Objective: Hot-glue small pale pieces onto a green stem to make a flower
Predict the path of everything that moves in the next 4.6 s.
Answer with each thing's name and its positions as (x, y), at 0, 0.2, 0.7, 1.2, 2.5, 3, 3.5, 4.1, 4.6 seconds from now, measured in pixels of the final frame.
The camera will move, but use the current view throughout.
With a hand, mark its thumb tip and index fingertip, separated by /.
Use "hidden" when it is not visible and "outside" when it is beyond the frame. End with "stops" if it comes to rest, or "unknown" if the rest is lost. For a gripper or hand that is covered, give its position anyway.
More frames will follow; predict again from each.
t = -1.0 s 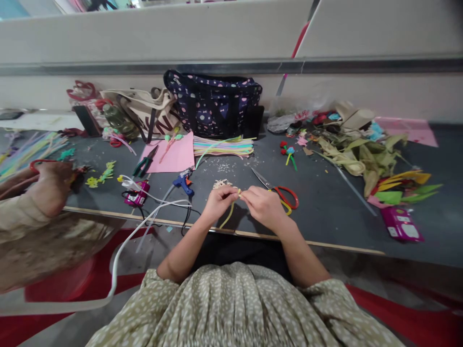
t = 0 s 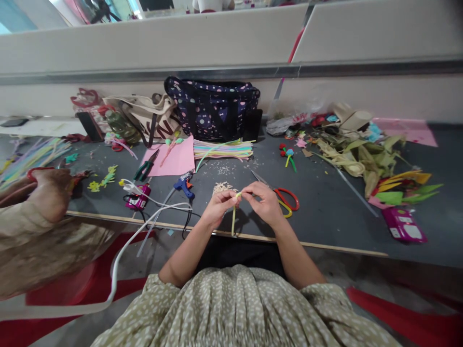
yellow-green pipe cleaner: (237, 197) (238, 197) (239, 195) (234, 192) (237, 195) (236, 195) (237, 195) (237, 187) (237, 188)
right hand: (245, 194)/(241, 196) (244, 193)/(241, 195) (245, 193)/(242, 191) (247, 195)/(242, 193) (240, 208)/(245, 209) (247, 189)/(249, 191) (241, 189)/(245, 190) (242, 194)/(237, 188) (243, 195)/(235, 191)

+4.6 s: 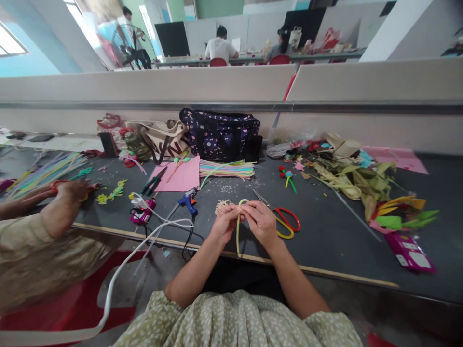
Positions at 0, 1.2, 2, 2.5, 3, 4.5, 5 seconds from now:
yellow-green pipe cleaner: (240, 205) (242, 210) (242, 214) (243, 214) (244, 215) (246, 213) (248, 212)
left hand: (242, 209)/(240, 212) (241, 211)/(240, 211) (243, 215)/(242, 217) stops
right hand: (246, 212)/(238, 208) (243, 212)/(245, 209) (247, 213)/(240, 212) (249, 213)/(243, 214) (250, 215)/(243, 214) (250, 212)/(244, 212) (249, 211)/(248, 212)

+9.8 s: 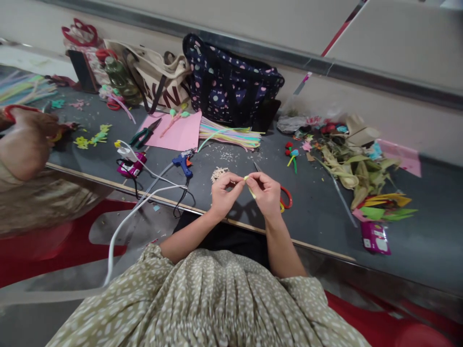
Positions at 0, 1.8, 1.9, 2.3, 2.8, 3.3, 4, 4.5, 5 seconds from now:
yellow-green pipe cleaner: (246, 178) (238, 198) (238, 197) (239, 187) (239, 163) (238, 172) (239, 168) (238, 167) (238, 172)
left hand: (245, 182)/(244, 184) (240, 198)/(236, 194) (239, 198)/(235, 195) (236, 190)/(237, 191) (238, 172)/(241, 166) (246, 162)/(244, 161) (244, 161)/(241, 160) (242, 159)/(241, 159) (243, 163)/(241, 162)
right hand: (247, 179)/(246, 181) (239, 202)/(238, 198) (241, 203)/(239, 201) (239, 193)/(237, 191) (239, 168)/(237, 167) (246, 164)/(245, 164) (245, 164)/(243, 166) stops

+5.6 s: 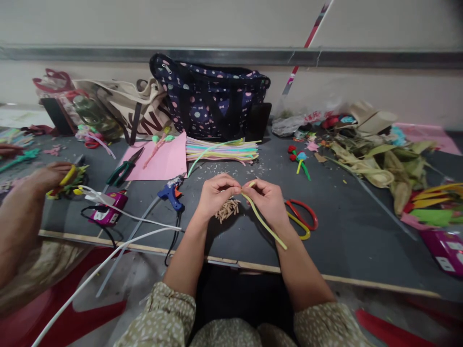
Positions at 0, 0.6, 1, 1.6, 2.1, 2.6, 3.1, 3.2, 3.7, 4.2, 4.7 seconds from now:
yellow-green pipe cleaner: (255, 210) (241, 186) (254, 203) (243, 184) (251, 203) (243, 185) (240, 198) (238, 197) (233, 200) (228, 199) (227, 206)
right hand: (242, 188)/(243, 193) (241, 190)/(238, 193) (239, 186)/(242, 189) (239, 189)/(238, 193) (239, 189)/(240, 193) (236, 189)/(237, 193) (242, 183)/(242, 187) (244, 181)/(244, 183) (245, 181)/(245, 184) (245, 184)/(243, 184) (246, 186)/(244, 188)

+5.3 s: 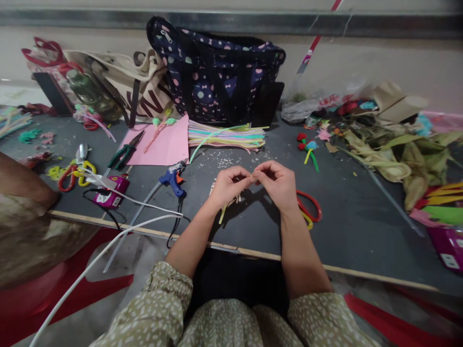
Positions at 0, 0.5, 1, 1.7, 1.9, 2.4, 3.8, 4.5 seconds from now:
yellow-green pipe cleaner: (225, 207) (233, 193) (235, 191) (233, 194) (233, 196) (250, 173) (234, 196) (233, 193)
left hand: (257, 180)/(253, 183) (253, 178)/(251, 180) (250, 177)/(248, 179) (251, 180)/(250, 182) (252, 180)/(252, 181) (251, 178)/(252, 183) (248, 177)/(247, 182) (248, 174)/(246, 179)

